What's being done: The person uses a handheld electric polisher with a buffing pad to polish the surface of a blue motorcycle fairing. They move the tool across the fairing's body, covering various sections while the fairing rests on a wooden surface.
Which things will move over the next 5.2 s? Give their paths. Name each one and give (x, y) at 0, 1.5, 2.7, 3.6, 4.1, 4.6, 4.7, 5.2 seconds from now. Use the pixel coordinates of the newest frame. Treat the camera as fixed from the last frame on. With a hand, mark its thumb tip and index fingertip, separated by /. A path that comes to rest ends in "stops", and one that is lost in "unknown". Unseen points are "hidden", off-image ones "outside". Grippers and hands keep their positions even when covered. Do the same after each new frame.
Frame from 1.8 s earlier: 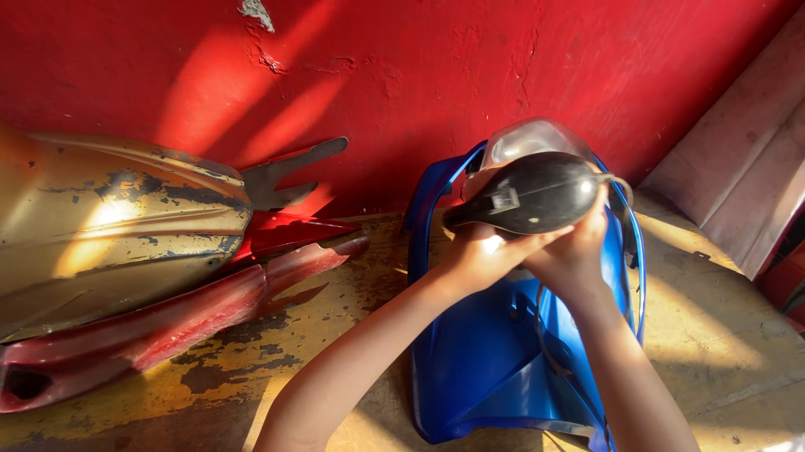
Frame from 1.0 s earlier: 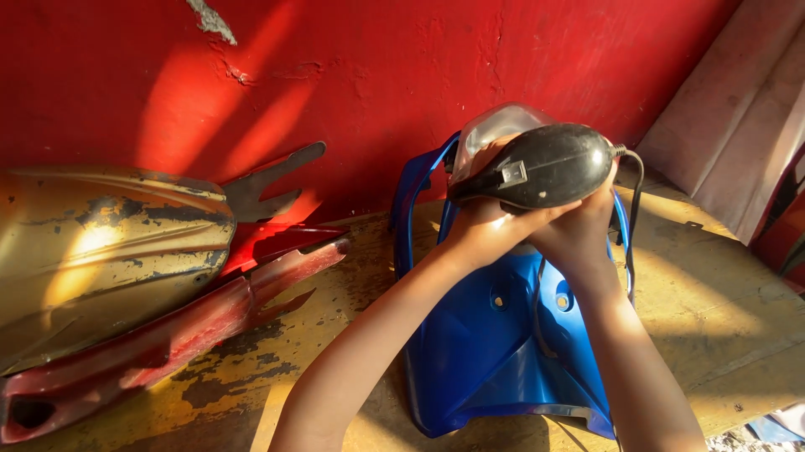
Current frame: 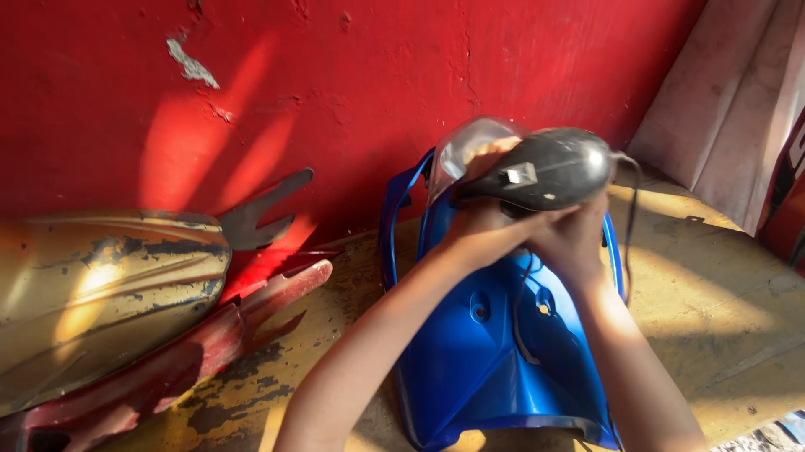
black electric polisher with buffing pad: (535, 173) (666, 194) (575, 219) (547, 235) (606, 283) (538, 319) (564, 338) (514, 359)
left hand: (566, 210)/(545, 162) (692, 240)/(654, 173) (598, 257)/(576, 189) (582, 282)/(558, 219) (627, 328)/(616, 249) (566, 344)/(550, 294) (581, 361)/(571, 314) (544, 379)/(520, 331)
right hand: (509, 200)/(552, 155) (624, 209)/(661, 194) (545, 236)/(569, 212) (521, 259)/(581, 212) (568, 296)/(611, 257) (507, 339)/(560, 291) (523, 352)/(583, 308) (489, 367)/(531, 334)

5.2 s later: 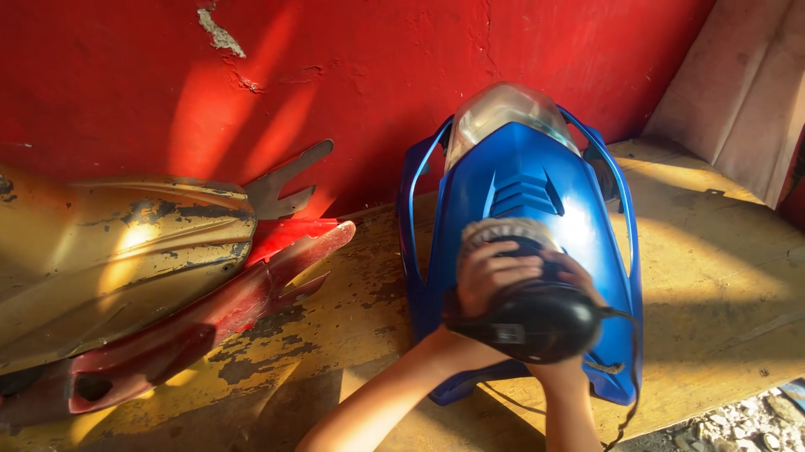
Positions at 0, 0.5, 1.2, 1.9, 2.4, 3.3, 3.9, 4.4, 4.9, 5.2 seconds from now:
black electric polisher with buffing pad: (525, 301) (520, 325) (655, 276) (731, 302) (724, 314) (682, 361) (628, 349) (583, 353) (568, 373) (474, 376)
left hand: (553, 320)/(533, 272) (549, 344)/(532, 291) (680, 297)/(689, 243) (747, 336)/(770, 281) (747, 338)/(758, 285) (714, 387)/(727, 339) (645, 373)/(638, 323) (582, 381)/(568, 320) (557, 390)/(544, 332) (486, 384)/(467, 346)
right hand: (500, 311)/(544, 279) (508, 324)/(546, 299) (607, 289)/(691, 250) (680, 298)/(751, 272) (683, 306)/(748, 283) (742, 363)/(720, 333) (646, 333)/(662, 320) (621, 332)/(619, 318) (584, 354)/(579, 338) (497, 367)/(508, 347)

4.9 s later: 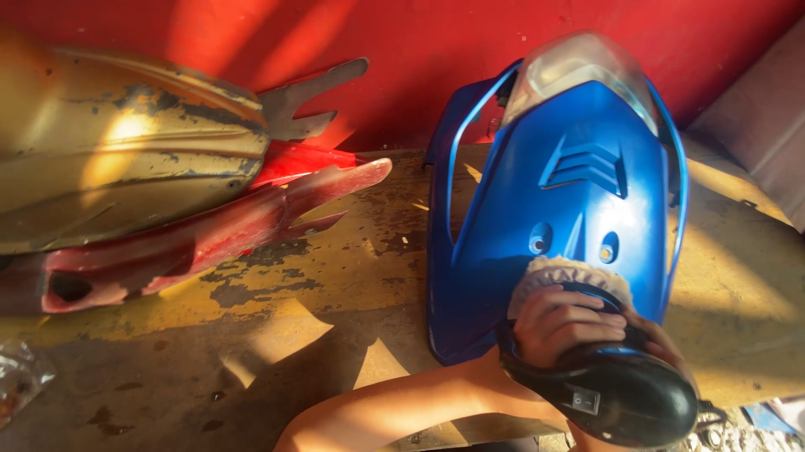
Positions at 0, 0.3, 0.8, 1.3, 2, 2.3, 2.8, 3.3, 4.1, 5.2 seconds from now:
black electric polisher with buffing pad: (597, 364) (502, 354) (456, 370) (509, 386) (618, 370) (646, 312) (688, 302) (763, 358) (736, 369) (729, 386)
left hand: (602, 387)/(607, 326) (523, 367)/(511, 326) (477, 376)/(456, 349) (515, 392)/(511, 370) (644, 384)/(650, 329) (693, 352)/(696, 287) (731, 336)/(750, 275) outside (796, 409)/outside (797, 445)/outside
right hand: (603, 343)/(599, 326) (521, 346)/(538, 328) (464, 368)/(478, 347) (522, 390)/(538, 371) (628, 354)/(646, 343) (633, 320)/(694, 290) (666, 309)/(735, 275) (779, 345)/(780, 328) (774, 374)/(770, 363) (773, 386)/(762, 379)

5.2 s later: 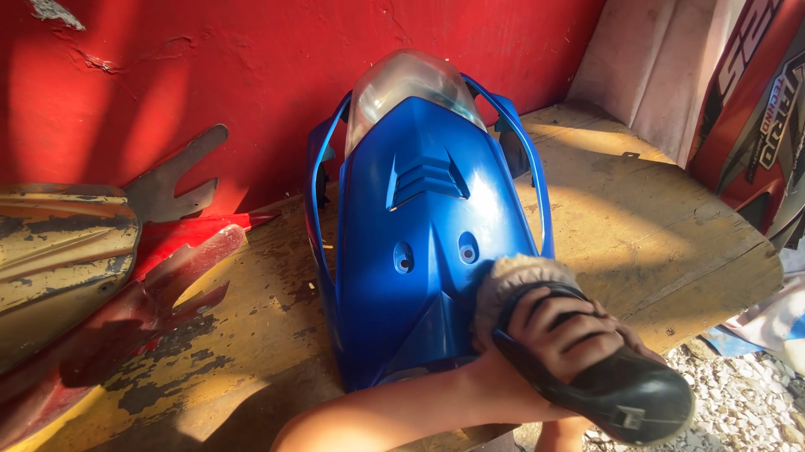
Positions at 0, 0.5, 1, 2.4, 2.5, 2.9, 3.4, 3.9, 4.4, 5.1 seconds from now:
black electric polisher with buffing pad: (585, 359) (604, 373) (609, 379) (615, 341) (614, 335) (615, 325) (612, 323) (599, 305) (563, 283) (550, 281)
left hand: (614, 411)/(616, 348) (636, 413)/(639, 367) (641, 419)/(648, 374) (659, 392)/(645, 343) (658, 384)/(643, 332) (651, 371)/(637, 325) (646, 369)/(637, 323) (630, 339)/(623, 298) (595, 325)/(590, 278) (593, 313)/(587, 276)
right hand: (643, 341)/(629, 338) (651, 421)/(651, 423) (651, 427)/(665, 422) (617, 341)/(609, 331) (633, 331)/(647, 332) (666, 347)/(651, 343) (659, 335)/(645, 328) (603, 303)/(610, 297) (562, 282)/(580, 270) (553, 278)/(551, 273)

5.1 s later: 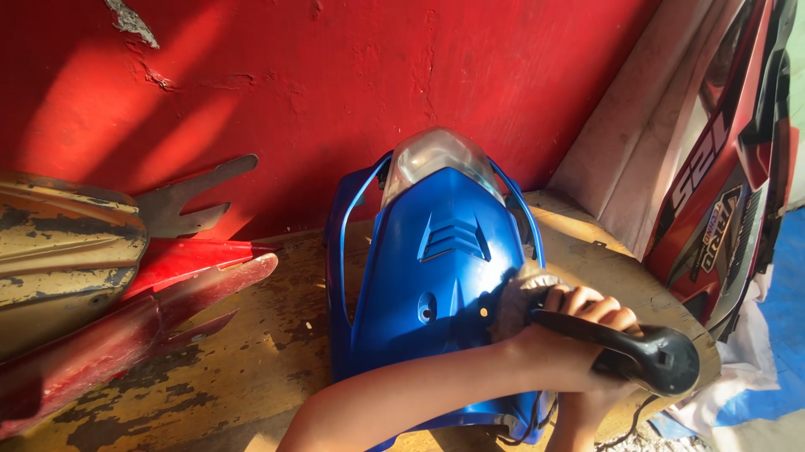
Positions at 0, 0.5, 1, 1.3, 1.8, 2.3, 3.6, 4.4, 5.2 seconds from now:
black electric polisher with buffing pad: (599, 336) (574, 324) (544, 296) (547, 318) (505, 323) (459, 324) (372, 286) (330, 311) (340, 340)
left hand: (632, 369)/(625, 336) (603, 350)/(593, 323) (572, 333)/(555, 289) (574, 363)/(558, 305) (521, 354)/(507, 304) (474, 345)/(457, 298) (406, 317)/(371, 258) (372, 333)/(327, 280) (380, 356)/(329, 313)
right hand: (612, 333)/(605, 329) (571, 322)/(578, 318) (562, 309)/(562, 287) (563, 323)/(554, 306) (501, 323)/(530, 291) (465, 313)/(497, 279) (363, 296)/(392, 248) (333, 331)/(343, 283) (337, 356)/(345, 311)

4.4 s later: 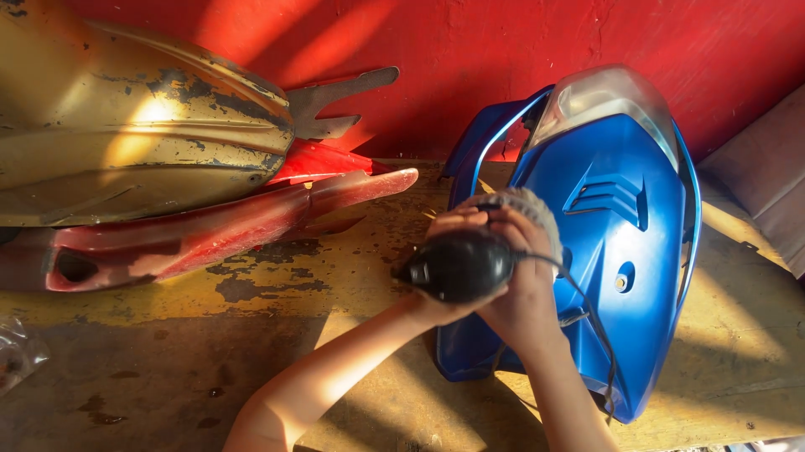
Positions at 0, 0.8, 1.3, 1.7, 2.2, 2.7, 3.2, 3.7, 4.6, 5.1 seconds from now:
black electric polisher with buffing pad: (475, 251) (480, 283) (456, 294) (429, 289) (418, 302) (439, 327) (479, 361) (523, 384) (603, 410) (624, 397)
left hand: (515, 284)/(485, 218) (514, 310)/(479, 253) (494, 323)/(449, 266) (457, 318)/(418, 266) (441, 330)/(407, 281) (467, 362)/(426, 306) (483, 372)/(476, 343) (523, 395)/(521, 376) (643, 405)/(641, 379) (673, 396)/(671, 374)
right hand: (468, 272)/(500, 225) (468, 297)/(497, 255) (449, 318)/(468, 266) (427, 317)/(433, 265) (413, 332)/(418, 275) (430, 356)/(439, 307) (486, 371)/(500, 354) (533, 392)/(546, 369) (648, 417)/(622, 391) (692, 395)/(666, 383)

